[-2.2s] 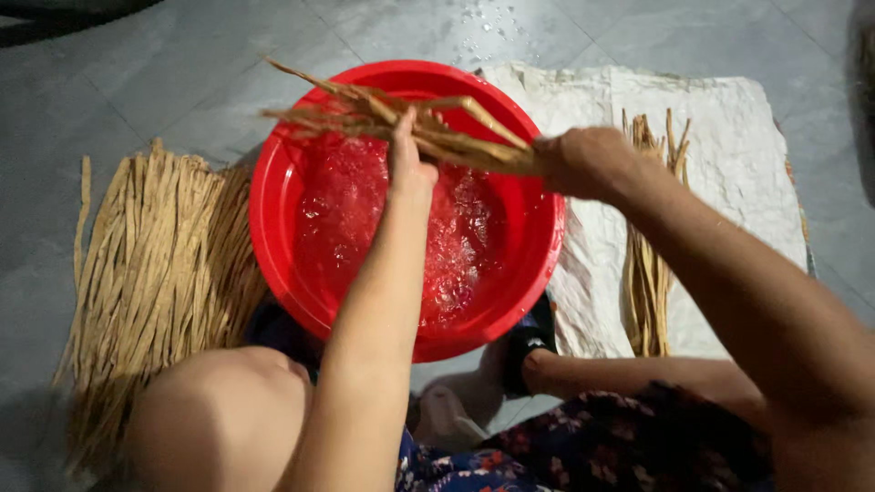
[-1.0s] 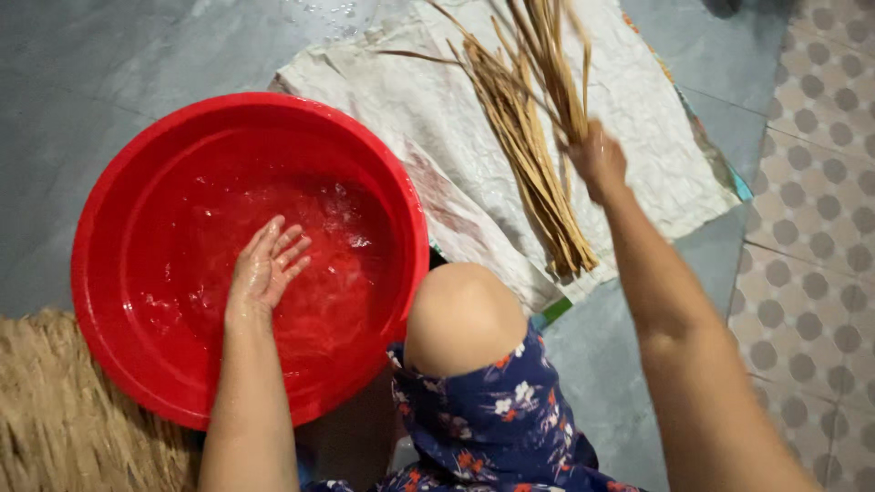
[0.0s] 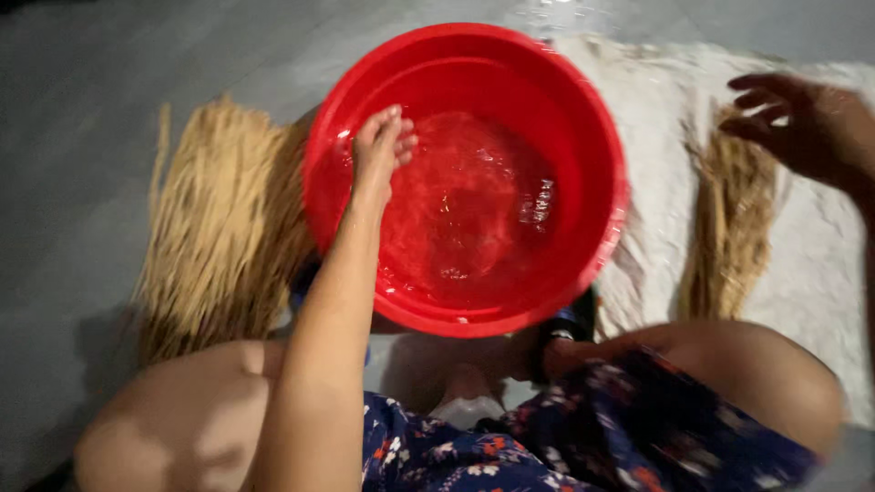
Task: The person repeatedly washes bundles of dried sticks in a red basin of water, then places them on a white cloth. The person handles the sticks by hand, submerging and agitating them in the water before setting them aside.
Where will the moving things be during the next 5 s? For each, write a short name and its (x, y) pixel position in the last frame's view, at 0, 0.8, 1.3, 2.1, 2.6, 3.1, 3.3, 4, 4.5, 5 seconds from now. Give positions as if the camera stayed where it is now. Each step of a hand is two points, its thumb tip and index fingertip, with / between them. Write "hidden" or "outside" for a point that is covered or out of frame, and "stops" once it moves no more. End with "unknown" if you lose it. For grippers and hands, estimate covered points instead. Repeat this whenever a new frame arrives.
bundle of pale tan sticks: hidden hidden hidden (204, 200) (175, 192) (138, 182) (116, 177) (380, 86) (477, 243) (476, 246)
left hand: (393, 124)/(395, 114) (306, 266)/(283, 239) (305, 265)/(290, 257) (210, 224)/(196, 211) (183, 206)/(169, 194) (158, 199)/(147, 190) (146, 180)/(140, 173) (393, 131)/(389, 101) (486, 268)/(475, 228) (422, 198)/(380, 201)
right hand: (726, 134)/(734, 95) (436, 225)/(430, 212) (443, 237)/(437, 226) (442, 232)/(434, 223) (442, 235)/(434, 225) (441, 238)/(437, 229) (441, 237)/(437, 227) (452, 163)/(463, 120) (491, 206)/(488, 218) (481, 222)/(478, 227)

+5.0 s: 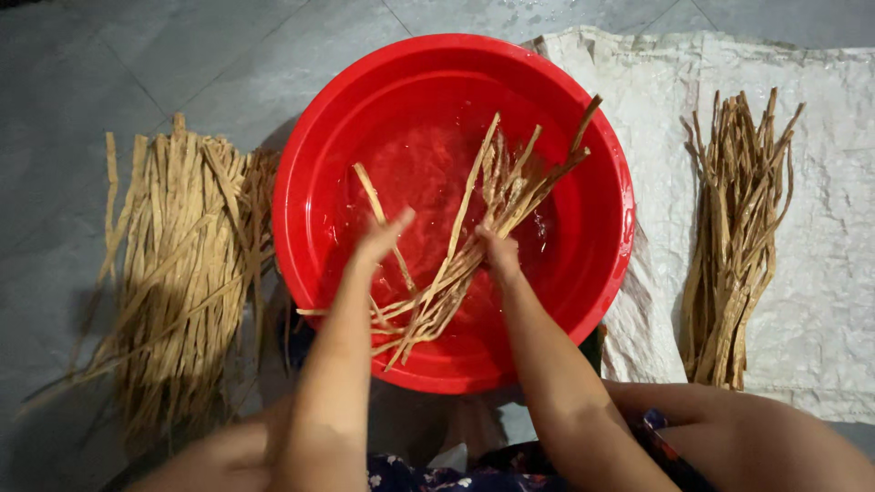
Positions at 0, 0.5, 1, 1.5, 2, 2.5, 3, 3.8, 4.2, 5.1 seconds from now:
bundle of pale tan sticks: (472, 253) (450, 235) (470, 230) (460, 255) (443, 238) (419, 253) (429, 247) (456, 251) (463, 259) (460, 259)
left hand: (412, 207)/(366, 207) (447, 219)/(433, 220) (483, 197)/(470, 199) (469, 235)/(464, 247) (467, 206)/(440, 204) (452, 241)/(447, 225) (455, 234)/(429, 223) (457, 175)/(459, 186) (477, 208)/(462, 224) (483, 241)/(488, 212)
right hand: (476, 227)/(473, 232) (447, 233)/(443, 243) (490, 201)/(481, 201) (469, 237)/(459, 239) (446, 216)/(456, 207) (488, 194)/(474, 201) (455, 237)/(447, 244) (478, 201)/(484, 194) (478, 226)/(473, 235) (514, 163)/(521, 161)

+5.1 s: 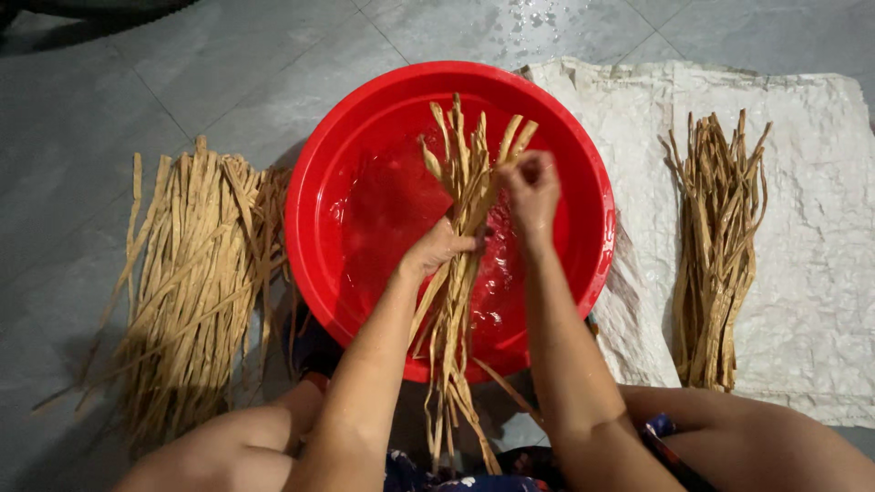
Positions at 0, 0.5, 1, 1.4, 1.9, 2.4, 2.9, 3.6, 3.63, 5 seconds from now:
bundle of pale tan sticks: (459, 260) (420, 262) (450, 263) (492, 217) (496, 199) (468, 270) (489, 206) (434, 274) (433, 275) (440, 278)
left hand: (480, 242)/(485, 216) (433, 245)/(416, 231) (454, 227)/(451, 219) (483, 239)/(484, 194) (423, 214)/(456, 179) (462, 256)/(450, 256) (421, 210)/(460, 210) (423, 241)/(423, 241) (421, 243)/(421, 242) (389, 217)/(412, 211)
right hand: (507, 167)/(513, 164) (491, 220)/(490, 213) (456, 220)/(472, 211) (510, 170)/(508, 168) (531, 175)/(559, 156) (505, 249)/(514, 247) (527, 181)/(534, 170) (546, 192)/(576, 193) (541, 184)/(576, 178) (389, 217)/(395, 196)

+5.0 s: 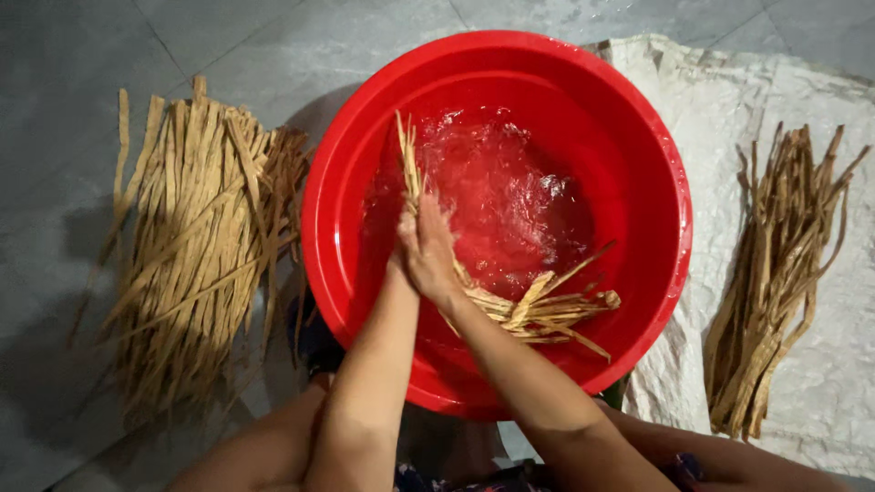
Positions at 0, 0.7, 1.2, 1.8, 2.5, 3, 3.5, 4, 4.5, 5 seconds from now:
bundle of pale tan sticks: (462, 284) (464, 301) (475, 311) (432, 235) (483, 193) (471, 189) (434, 195) (432, 174) (444, 187) (447, 186)
left hand: (412, 208)/(437, 199) (425, 204)/(445, 202) (437, 207)/(462, 211) (427, 143)/(426, 132) (442, 201)/(480, 204) (464, 208)/(491, 213) (425, 219)/(455, 202) (442, 213)/(465, 205) (447, 212)/(448, 217) (429, 223)/(450, 214)
right hand: (415, 214)/(423, 186) (415, 219)/(422, 189) (442, 204)/(449, 185) (433, 252)/(435, 245) (476, 188)/(465, 202) (485, 202)/(479, 211) (427, 226)/(456, 196) (442, 205)/(450, 187) (450, 233)/(451, 229) (448, 235)/(441, 241)

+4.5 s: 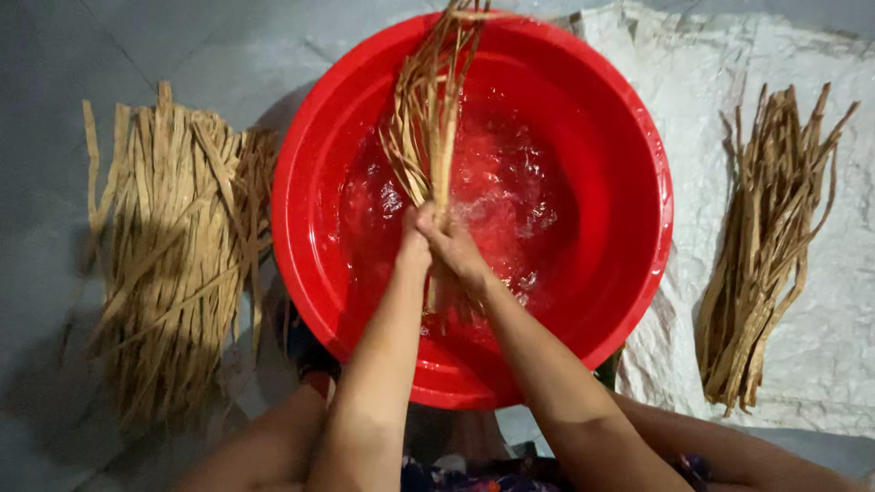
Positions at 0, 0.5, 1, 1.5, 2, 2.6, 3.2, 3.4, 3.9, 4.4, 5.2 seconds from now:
bundle of pale tan sticks: (433, 171) (435, 169) (422, 164) (451, 160) (457, 153) (449, 159) (455, 160) (420, 162) (455, 164) (443, 184) (449, 182)
left hand: (439, 196)/(442, 201) (419, 209)/(441, 198) (432, 209)/(440, 187) (431, 208)/(448, 219) (443, 208)/(468, 211) (464, 213)/(463, 219) (452, 207)/(475, 204) (428, 214)/(450, 207) (474, 218)/(461, 222) (463, 230)/(425, 223) (459, 257)/(432, 244)
right hand: (442, 218)/(443, 213) (438, 220)/(433, 227) (431, 214)/(440, 193) (522, 194)/(505, 215) (486, 188)/(484, 189) (517, 189)/(503, 210) (480, 198)/(470, 208) (429, 218)/(430, 205) (482, 207)/(480, 203) (478, 229)/(479, 222) (467, 267)/(469, 269)

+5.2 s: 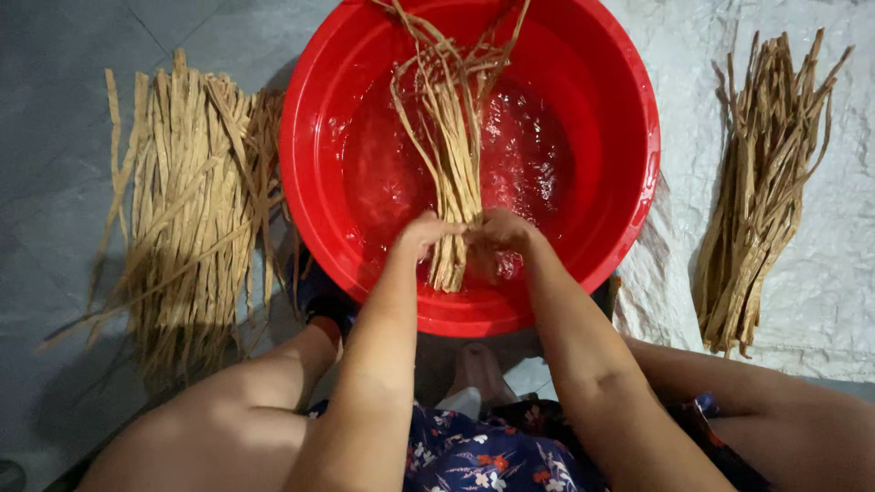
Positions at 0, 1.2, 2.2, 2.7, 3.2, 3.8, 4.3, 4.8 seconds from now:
bundle of pale tan sticks: (453, 157) (472, 153) (456, 134) (450, 158) (445, 141) (441, 168) (438, 165) (449, 181)
left hand: (461, 230)/(437, 221) (447, 198)/(444, 202) (440, 173)/(444, 178) (450, 179)/(445, 185) (443, 111)/(452, 136) (460, 202)/(431, 195) (452, 179)/(448, 194) (449, 162)/(455, 185)
right hand: (467, 235)/(469, 238) (481, 239)/(479, 239) (475, 211)/(473, 219) (456, 262)/(452, 260) (491, 221)/(493, 216) (451, 274)/(454, 270) (482, 243)/(488, 248) (497, 231)/(515, 226)

